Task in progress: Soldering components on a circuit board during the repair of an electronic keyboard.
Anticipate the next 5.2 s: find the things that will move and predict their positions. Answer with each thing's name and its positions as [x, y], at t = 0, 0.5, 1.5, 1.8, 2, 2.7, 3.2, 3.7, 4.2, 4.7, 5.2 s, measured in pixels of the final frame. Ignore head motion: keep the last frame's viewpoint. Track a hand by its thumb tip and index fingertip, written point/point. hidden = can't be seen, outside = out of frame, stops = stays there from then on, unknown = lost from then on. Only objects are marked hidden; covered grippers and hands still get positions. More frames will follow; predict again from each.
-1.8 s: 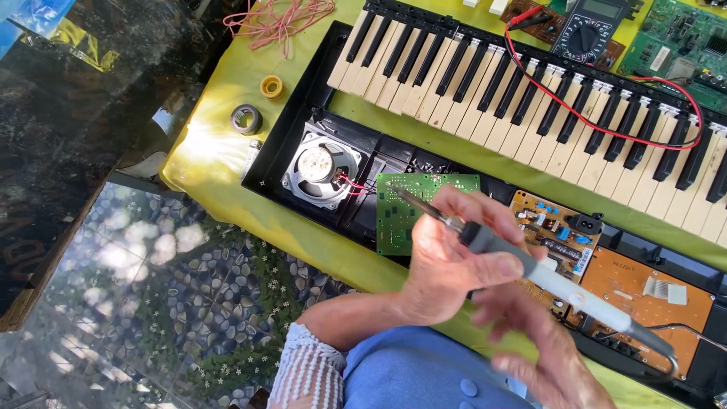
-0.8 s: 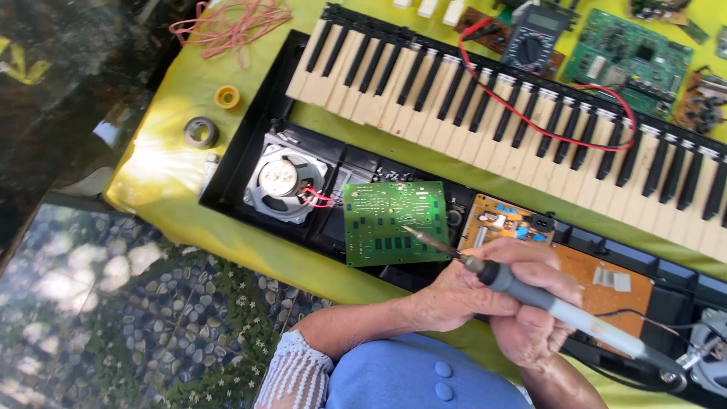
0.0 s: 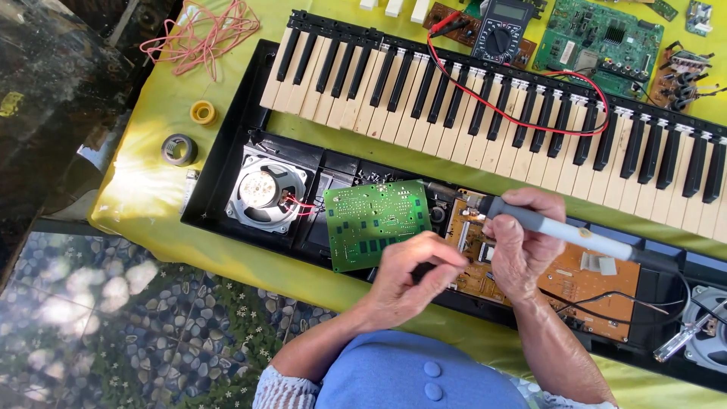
white and grey soldering iron: [548, 226] [509, 208] [479, 212] [478, 227] [480, 231] [485, 229] [485, 229] [483, 229] stops
left hand: [455, 269]/[464, 262] [365, 220]/[368, 215] [451, 265]/[453, 260] [469, 280]/[472, 279] [460, 273]/[459, 268] [447, 270]/[448, 268] stops
right hand: [506, 215]/[515, 201] [473, 198]/[475, 183] [445, 197]/[451, 194] [439, 204]/[447, 212] [444, 204]/[451, 215] [459, 205]/[447, 214] [459, 203]/[446, 214] [458, 202]/[445, 214] [451, 202]/[443, 215] stops

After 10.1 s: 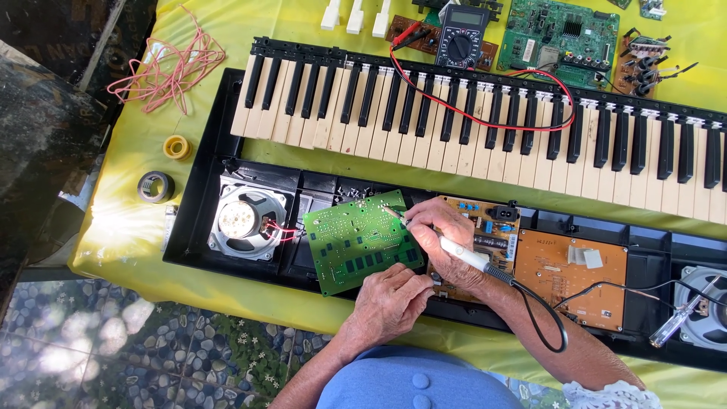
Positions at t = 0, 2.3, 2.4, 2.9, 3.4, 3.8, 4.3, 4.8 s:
white and grey soldering iron: [446, 244] [435, 252] [441, 253] [446, 253] [441, 259] [442, 267] [445, 260] [442, 256]
yellow solder spool: [175, 147] [175, 147] [175, 147] [174, 147] [172, 132] [339, 232] [340, 202] [352, 191]
left hand: [430, 285]/[429, 283] outside [79, 111]/[78, 91] [195, 147]/[165, 136] [190, 137]/[167, 117] [345, 250]/[339, 212] [347, 217]/[340, 185] [350, 201]/[354, 174]
right hand: [414, 223]/[411, 228] [400, 232]/[398, 235] [406, 236]/[403, 235] [413, 232]/[409, 237] [405, 237]/[402, 240] [406, 250]/[406, 247] [411, 245]/[409, 241] [409, 237]/[406, 234]

